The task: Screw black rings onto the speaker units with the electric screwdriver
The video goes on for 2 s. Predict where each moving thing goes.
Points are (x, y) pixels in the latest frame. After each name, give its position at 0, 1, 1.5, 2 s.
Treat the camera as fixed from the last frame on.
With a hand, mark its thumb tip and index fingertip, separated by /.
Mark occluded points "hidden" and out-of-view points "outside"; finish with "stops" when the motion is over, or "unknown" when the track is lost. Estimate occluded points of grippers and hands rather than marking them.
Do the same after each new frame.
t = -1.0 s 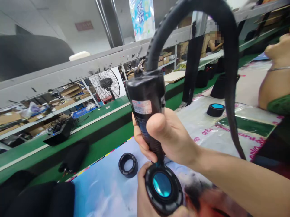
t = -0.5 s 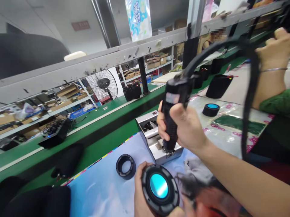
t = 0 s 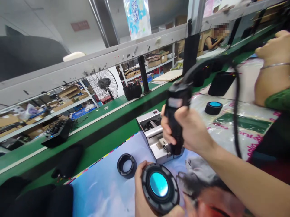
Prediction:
black electric screwdriver: (177, 121) (185, 137) (196, 117) (206, 99)
left hand: (170, 203)/(143, 163) (186, 205)/(154, 166) (185, 207)/(156, 167) (175, 198)/(146, 165)
right hand: (178, 105)/(165, 115) (142, 178)/(147, 174) unknown

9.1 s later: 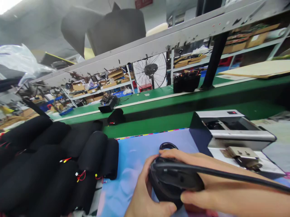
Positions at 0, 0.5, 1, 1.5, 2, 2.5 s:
black electric screwdriver: (179, 178) (185, 173) (186, 172) (190, 173) outside outside
round black speaker unit with blue centre: (166, 184) (168, 183) (169, 183) (170, 183) (188, 188) (214, 187)
left hand: outside/(163, 157) outside/(165, 157) outside/(165, 158) outside/(163, 159) (193, 177)/(176, 161) (228, 209)/(197, 156)
right hand: (192, 195)/(159, 166) (189, 196)/(164, 167) (188, 196)/(162, 160) (197, 207)/(170, 164) unknown

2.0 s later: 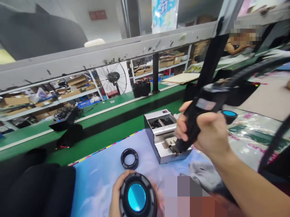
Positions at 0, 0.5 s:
black electric screwdriver: (199, 118) (196, 124)
round black speaker unit with blue centre: (138, 198) (157, 183)
left hand: (140, 184)/(131, 170) (167, 199)/(145, 159)
right hand: (205, 112)/(184, 110) (203, 111)/(182, 120)

